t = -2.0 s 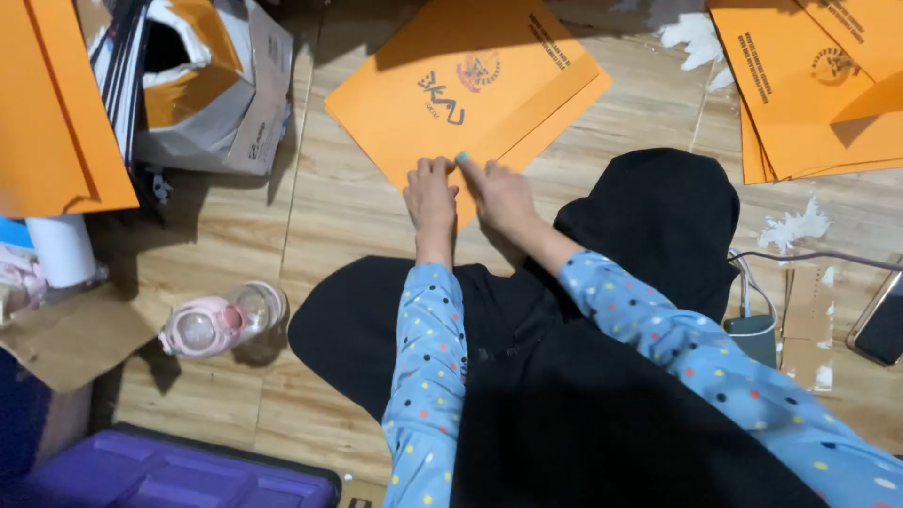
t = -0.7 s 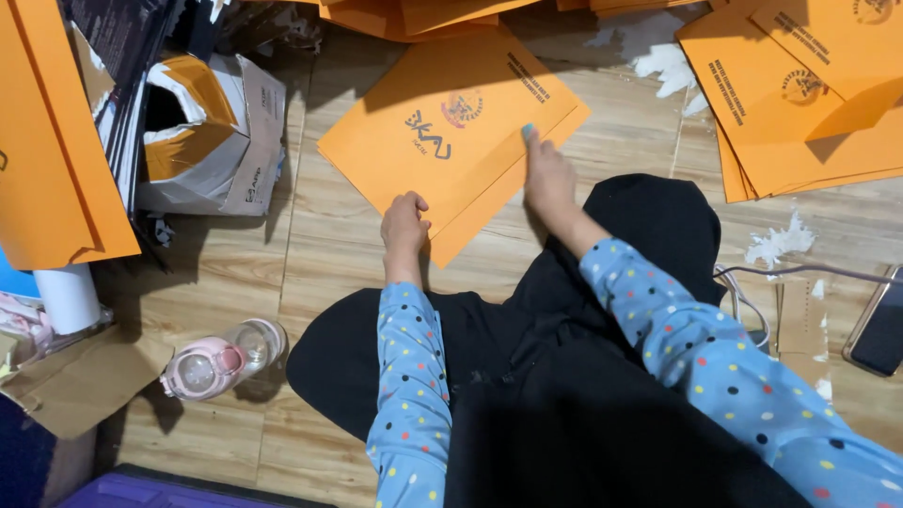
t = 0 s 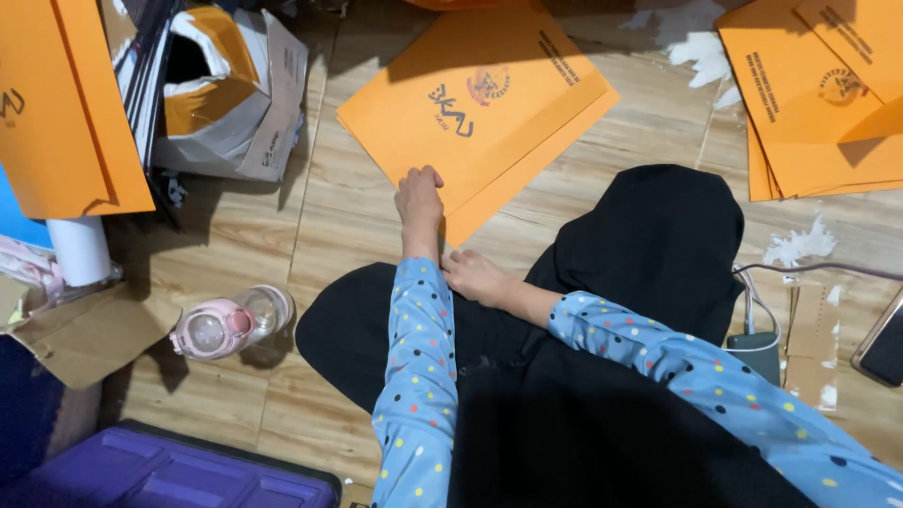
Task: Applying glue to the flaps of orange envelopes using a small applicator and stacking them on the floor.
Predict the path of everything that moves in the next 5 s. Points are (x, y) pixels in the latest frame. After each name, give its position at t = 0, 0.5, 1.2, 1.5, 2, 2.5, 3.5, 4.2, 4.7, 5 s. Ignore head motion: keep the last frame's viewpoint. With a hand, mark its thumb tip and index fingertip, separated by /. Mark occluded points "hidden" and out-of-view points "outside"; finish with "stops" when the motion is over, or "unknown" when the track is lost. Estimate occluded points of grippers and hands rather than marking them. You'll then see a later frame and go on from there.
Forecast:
orange printed envelope: (477, 107) (477, 122) (496, 6) hidden hidden hidden outside stops
orange printed envelope: hidden (380, 81) (380, 81) (469, 108) (462, 118) (462, 121) (480, 123) (479, 132) (469, 138) (472, 132)
small teal applicator: (489, 223) (490, 278) stops
left hand: (433, 192)/(436, 188) (467, 214)/(463, 213) (376, 203)/(366, 196) (491, 221)/(475, 187) (467, 216)/(473, 186) (474, 225)/(464, 191) (475, 207)/(475, 208) (475, 205)/(477, 212) (477, 221)/(460, 211) (467, 225)/(449, 213)
right hand: (451, 277)/(449, 274) (505, 184)/(498, 193) (548, 79)/(546, 71) (540, 80)/(538, 75) (551, 156)/(554, 133) (526, 193)/(506, 173) (518, 187)/(524, 181) (516, 187)/(520, 186) (505, 196)/(506, 190) (528, 184)/(533, 175)

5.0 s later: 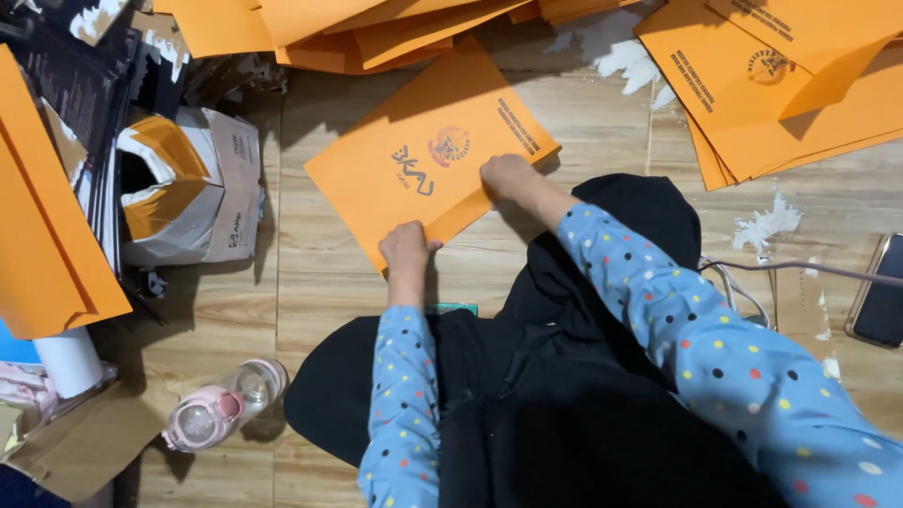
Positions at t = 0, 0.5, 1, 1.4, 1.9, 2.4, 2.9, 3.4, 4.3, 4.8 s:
orange printed envelope: (430, 155) (429, 147) (429, 146) (428, 135) (425, 133) (423, 114) (424, 111) (424, 113) (427, 110) (427, 137)
small teal applicator: (453, 309) (453, 309) (453, 309) (453, 309) (439, 287) (465, 259) (468, 257) (467, 257) (465, 255) (421, 236)
left hand: (439, 247)/(420, 238) (395, 269)/(378, 264) (393, 265)/(377, 270) (406, 256)/(394, 264) (405, 252)/(387, 260) (400, 234)/(387, 246) (401, 231)/(389, 244) (399, 232)/(389, 244) (402, 231)/(392, 242) (404, 249)/(392, 255)
right hand: (494, 196)/(497, 187) (552, 153)/(557, 134) (557, 144)/(567, 136) (466, 253)/(462, 237) (457, 290)/(451, 265) (471, 271)/(469, 242) (471, 267)/(471, 240) (474, 258)/(473, 239) (476, 253)/(473, 238) (439, 245)/(436, 230)

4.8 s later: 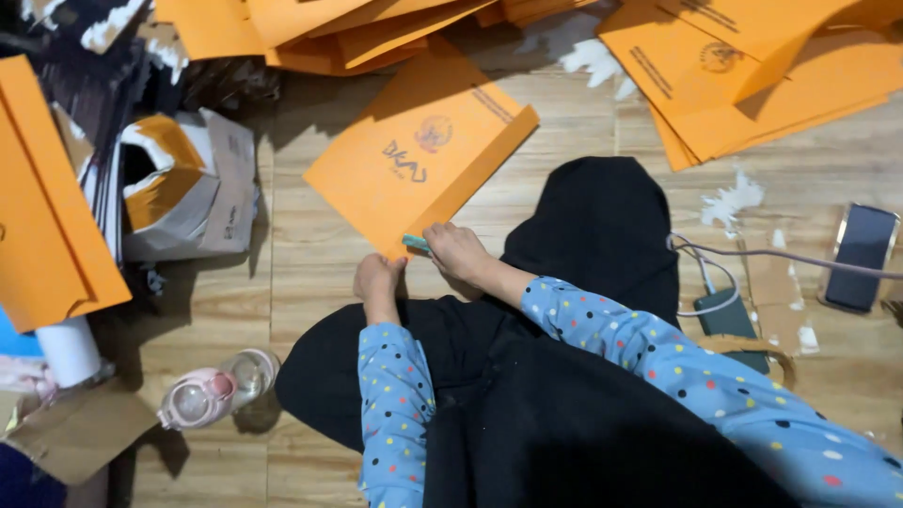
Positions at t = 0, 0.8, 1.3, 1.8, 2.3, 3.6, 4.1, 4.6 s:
orange printed envelope: (420, 152) (417, 151) (422, 159) (429, 159) (416, 157) outside stops
small teal applicator: (418, 244) (538, 104) (455, 180) (438, 245) (420, 313) stops
long orange paper strip: (804, 35) (804, 35) (804, 35) (804, 35) (804, 35) (804, 35) outside outside
left hand: (403, 262)/(391, 269) (400, 266)/(388, 279) (397, 259)/(389, 252) (395, 258)/(394, 253) (419, 262)/(408, 262) (330, 259)/(336, 255) (350, 243)/(350, 241) (376, 242)/(374, 237)
right hand: (436, 254)/(433, 240) (546, 120)/(555, 111) (466, 204)/(456, 175) (414, 292)/(395, 280) (442, 232)/(437, 248) outside (811, 75)/(813, 73) outside

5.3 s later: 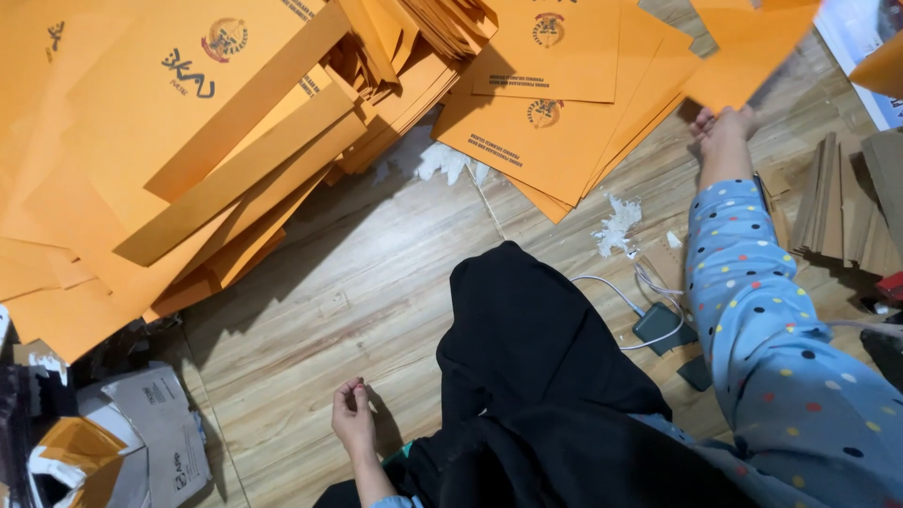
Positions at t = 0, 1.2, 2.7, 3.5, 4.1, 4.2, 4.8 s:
long orange paper strip: (755, 54) (745, 93) hidden hidden hidden hidden hidden
stack of orange printed sheets: (557, 106) (572, 109) (469, 278) (385, 437) (196, 413) (227, 388) (346, 317)
left hand: (359, 388)/(359, 383) (364, 389)/(366, 386) (327, 413)/(377, 380) outside outside outside (284, 460)/(258, 457)
right hand: (730, 114)/(730, 98) (595, 109)/(593, 121) (507, 315)/(535, 275) (432, 297)/(428, 268) (360, 259)/(331, 217) (368, 233)/(342, 186) (434, 234)/(403, 174)

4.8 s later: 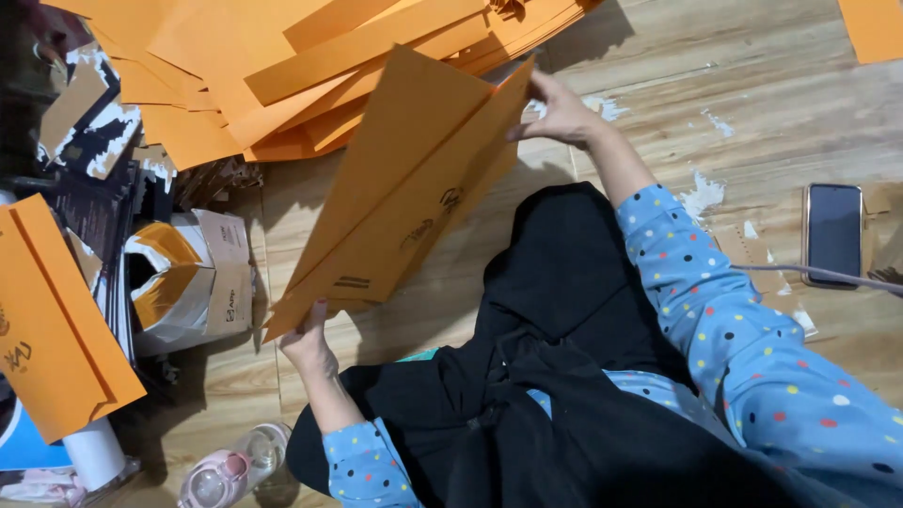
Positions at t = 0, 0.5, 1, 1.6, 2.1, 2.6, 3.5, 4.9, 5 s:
stack of orange printed sheets: (409, 198) (402, 224) (393, 207) (386, 221) (389, 235) (394, 250) (387, 248) (409, 263) (407, 273)
left hand: (319, 304)/(300, 294) (338, 288)/(306, 289) (341, 292)/(317, 288) (345, 299)/(326, 300) (349, 308)/(324, 317) (347, 304)/(334, 312) (318, 308)/(313, 313) (342, 335)/(334, 331) (340, 342)/(332, 336)
right hand: (511, 142)/(500, 80) (478, 172)/(479, 151) (473, 167)/(472, 135) (479, 193)/(474, 171) (464, 202)/(479, 176) (453, 212)/(473, 195) (448, 216)/(473, 198) (477, 223)/(477, 203) (479, 228)/(477, 210)

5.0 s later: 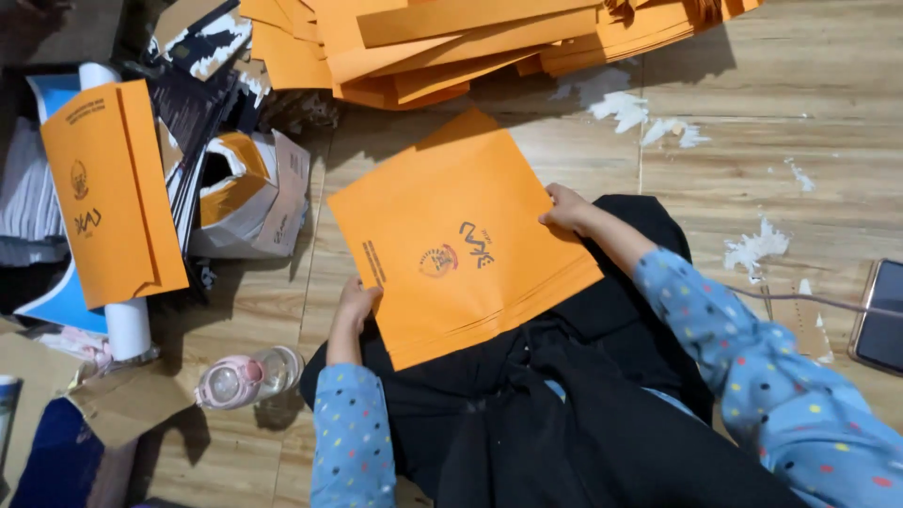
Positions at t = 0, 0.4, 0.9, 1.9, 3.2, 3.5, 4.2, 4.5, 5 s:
stack of orange printed sheets: (459, 240) (441, 201) (465, 199) (456, 185) (479, 191) (462, 193) (457, 192) (456, 201) (468, 181)
left hand: (378, 287)/(372, 281) (361, 299)/(345, 271) (363, 249)/(335, 240) (381, 252)/(342, 237) (375, 234)/(356, 228) (367, 223)/(356, 218) (343, 229)/(332, 215) (356, 255)/(342, 238) (372, 256)/(346, 241)
right hand: (540, 215)/(542, 198) (585, 202)/(585, 172) (588, 150)/(596, 122) (552, 185)/(557, 152) unknown

